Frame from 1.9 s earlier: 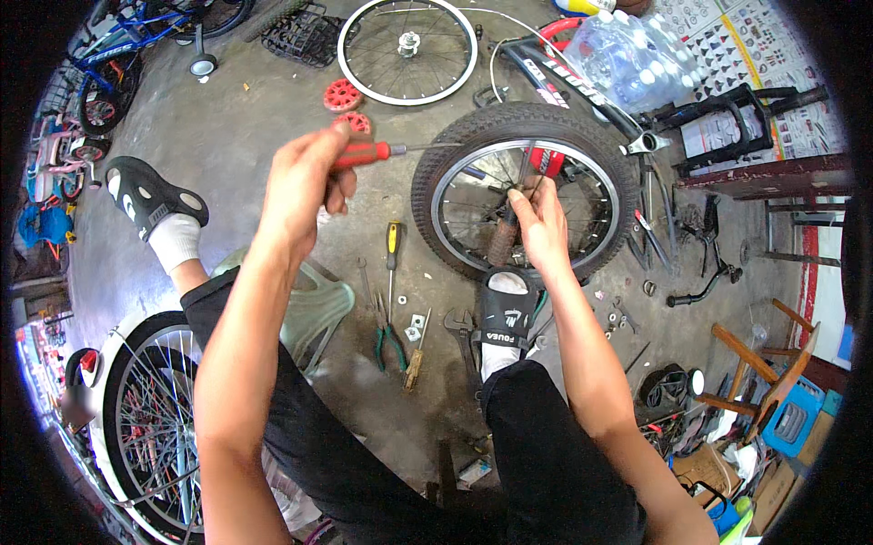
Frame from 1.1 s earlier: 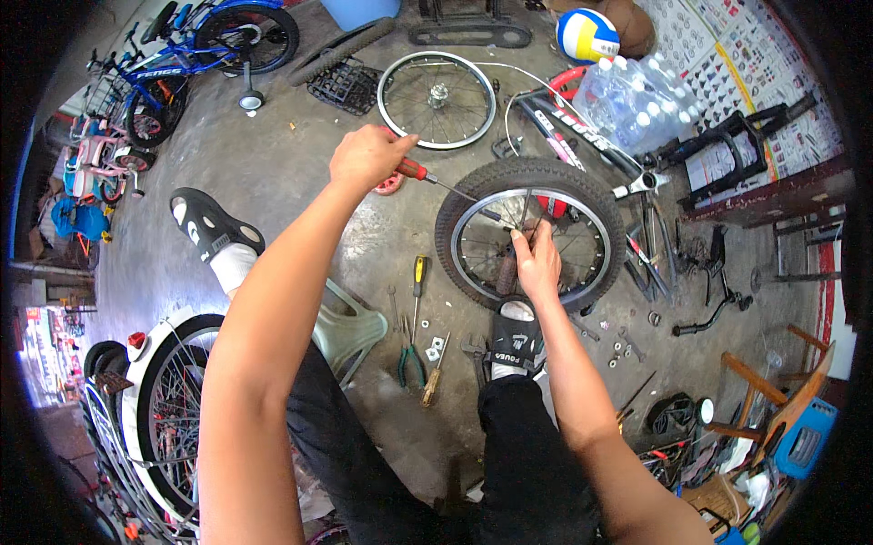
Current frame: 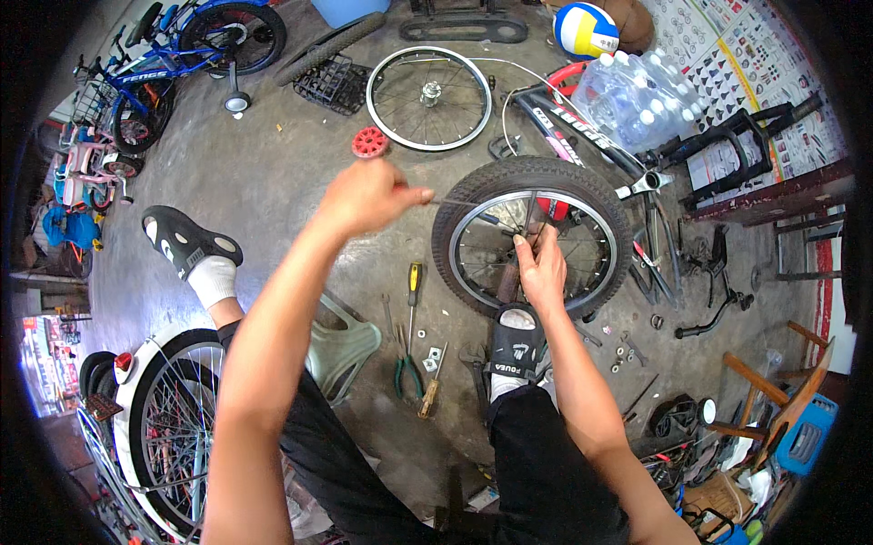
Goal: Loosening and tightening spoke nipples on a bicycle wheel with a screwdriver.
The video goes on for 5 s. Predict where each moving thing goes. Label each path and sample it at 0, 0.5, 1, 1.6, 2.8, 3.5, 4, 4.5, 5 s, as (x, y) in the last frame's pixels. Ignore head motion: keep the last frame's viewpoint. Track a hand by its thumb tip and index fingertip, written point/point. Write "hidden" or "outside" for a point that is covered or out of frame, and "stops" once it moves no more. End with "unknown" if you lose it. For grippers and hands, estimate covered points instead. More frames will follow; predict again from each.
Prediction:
red-handled screwdriver: (428, 202) (452, 254) (482, 269) (463, 269) (404, 239) (419, 273) (449, 290) (470, 279) (431, 280)
left hand: (425, 196)/(397, 200) (459, 270)/(454, 250) (495, 294)/(475, 277) (471, 287)/(454, 279) (396, 247)/(396, 247) (415, 272)/(427, 285) (457, 299)/(458, 306) (482, 284)/(481, 288) (434, 293)/(427, 278)

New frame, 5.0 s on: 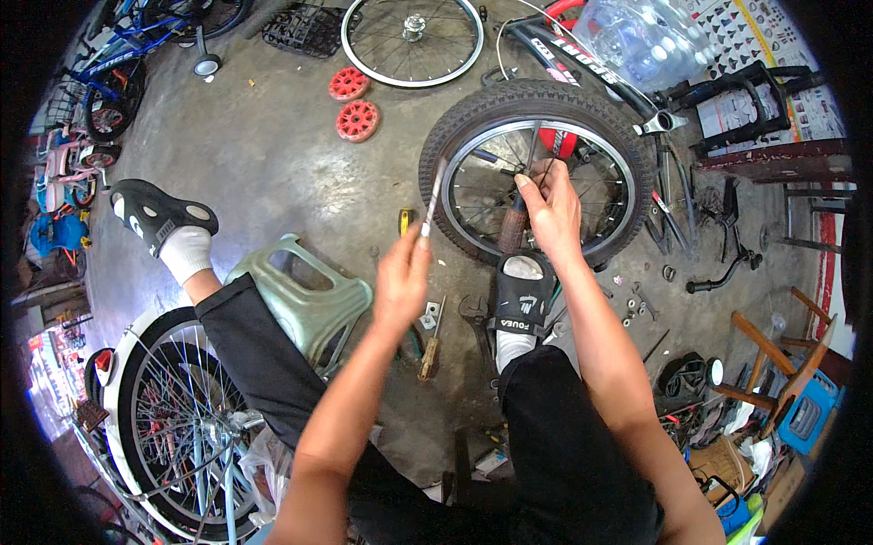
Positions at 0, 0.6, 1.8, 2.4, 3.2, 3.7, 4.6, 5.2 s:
red-handled screwdriver: (426, 228) (419, 207) (412, 151) (474, 211) (475, 212) (475, 207) (474, 213) (460, 223)
left hand: (429, 242)/(420, 226) (425, 230)/(412, 205) (414, 166)/(413, 155) (493, 223)/(476, 218) (509, 234)/(485, 217) (507, 229)/(483, 216) (512, 229)/(495, 217) (480, 237)/(470, 244)
right hand: (521, 180)/(538, 175) (516, 181)/(535, 178) (517, 179)/(539, 179) (515, 179)/(537, 177) (519, 173)/(545, 164) (526, 113)/(526, 136) (502, 154)/(524, 156) (501, 169)/(529, 168)

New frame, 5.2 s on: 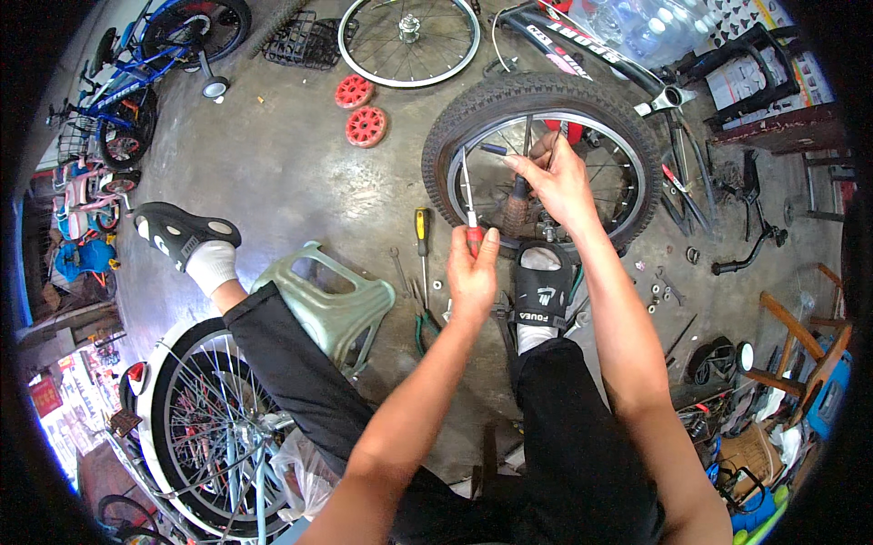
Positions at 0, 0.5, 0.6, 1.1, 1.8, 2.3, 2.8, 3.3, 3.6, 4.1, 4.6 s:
red-handled screwdriver: (472, 218) (453, 301) (441, 261) (589, 66) (616, 56) (626, 142) (572, 181) (604, 246) (644, 196) (686, 135) hidden
bicycle wheel with black knobby tire: (542, 168) (543, 168) (546, 167) (548, 170) (557, 169) (553, 171) (552, 167) (549, 163) (570, 182) (592, 195) (610, 208)
brown-handled screwdriver: (520, 189) (514, 191) (515, 191) (511, 197) (518, 194) (515, 194) (512, 194) (509, 194) (513, 220) hidden hidden
left hand: (492, 231)/(483, 239) (472, 312)/(466, 318) (458, 285)/(443, 272) (585, 82)/(585, 65) (607, 54)/(596, 46) (594, 177)/(611, 143) (552, 217)/(566, 171) (582, 283)/(597, 238) (669, 158)/(663, 140) (690, 128)/(684, 119) (705, 113)/(700, 109)
right hand: (506, 161)/(535, 157) (500, 160)/(532, 158) (499, 158)/(530, 155) (496, 163)/(525, 161) (488, 158)/(521, 155) (508, 161)/(520, 164) (496, 160)/(524, 160) (493, 154)/(524, 152) (500, 156)/(520, 142) (492, 151)/(517, 148) (509, 161)/(514, 155)

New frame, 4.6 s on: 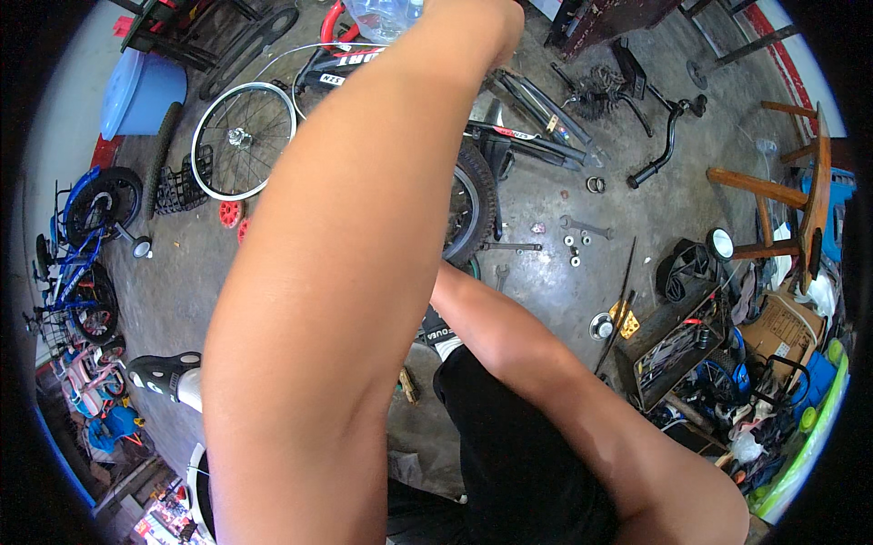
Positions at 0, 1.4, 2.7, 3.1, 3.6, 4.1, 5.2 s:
red-handled screwdriver: hidden (236, 288) hidden (430, 111) (410, 180) (394, 242) (269, 298)
bicycle wheel with black knobby tire: (460, 202) (370, 210) (387, 209) (390, 205) (400, 210) (377, 207) (369, 212)
brown-handled screwdriver: hidden (354, 263) (360, 257) (360, 260) hidden hidden (368, 243)
left hand: (481, 58)/(481, 56) (214, 273)/(227, 276) (393, 99)/(409, 98) (439, 103)/(430, 90) (382, 216)/(372, 198) (393, 278)/(377, 247) (262, 301)/(270, 296)
right hand: (339, 221)/(347, 210) (317, 242)/(344, 217) (323, 231)/(349, 207) (324, 229)/(351, 205) (328, 230)/(337, 228) (321, 235)/(348, 209) (344, 218)/(369, 204)

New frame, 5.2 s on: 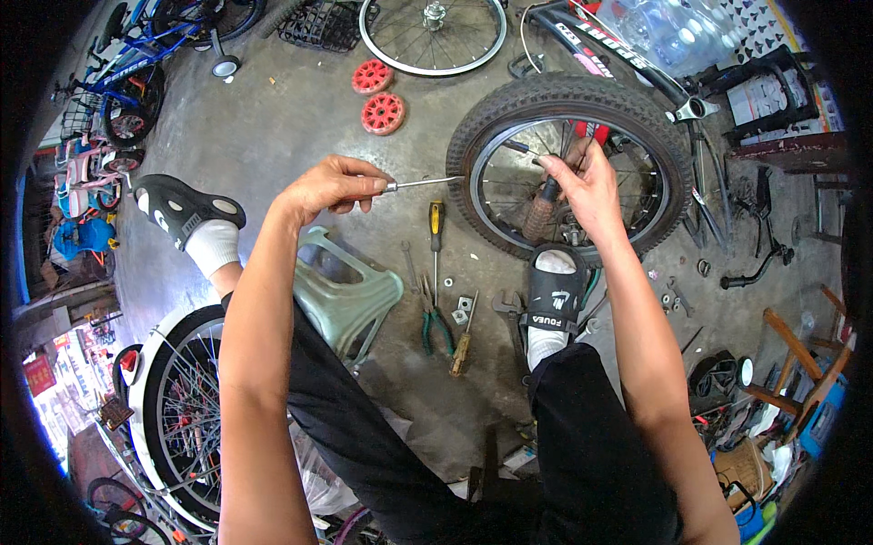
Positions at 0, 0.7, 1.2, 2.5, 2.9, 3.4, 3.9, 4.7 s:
red-handled screwdriver: (391, 187) (435, 220) (499, 248) (426, 227) (495, 270) (523, 290) (459, 316) (459, 316)
left hand: (385, 185)/(389, 185) (431, 222)/(434, 231) (519, 252)/(519, 257) (423, 230)/(433, 224) (500, 258)/(511, 260) (535, 285)/(542, 303) (498, 292)/(476, 265) (466, 361)/(440, 345)

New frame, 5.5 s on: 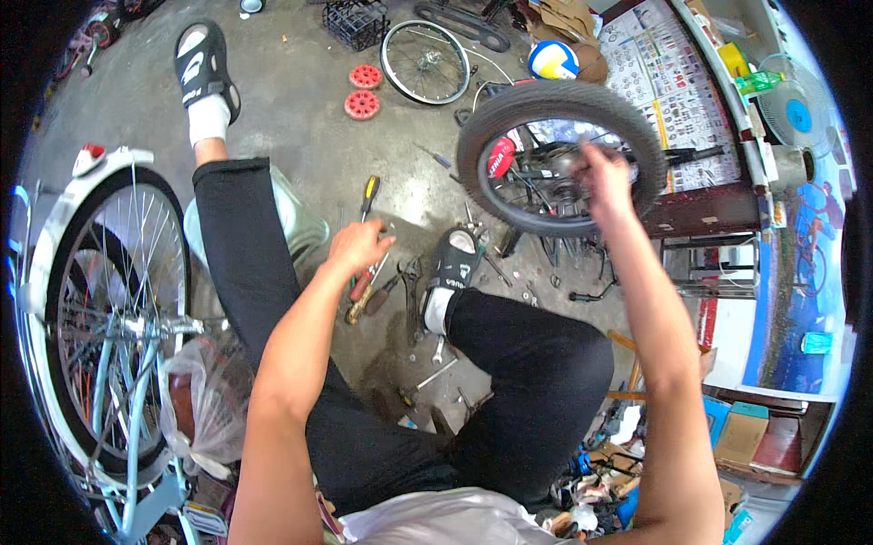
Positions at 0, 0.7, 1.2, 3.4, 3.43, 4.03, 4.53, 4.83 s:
bicycle wheel with black knobby tire: (561, 158) (590, 296) (550, 326) (454, 293) (457, 294) (481, 307) stops
left hand: (389, 242)/(378, 232) (395, 281)/(387, 273) (401, 305)/(405, 293) (450, 304)/(424, 269) (452, 307)/(429, 270) (490, 272)/(482, 269) (477, 277)/(466, 271) (483, 291)/(470, 284)
right hand: (581, 140)/(579, 146) (616, 292)/(621, 277) (565, 328)/(566, 314) (453, 290)/(448, 270) (454, 293)/(449, 273) (495, 334)/(483, 311) (496, 329)/(480, 316) (507, 320)/(479, 317)

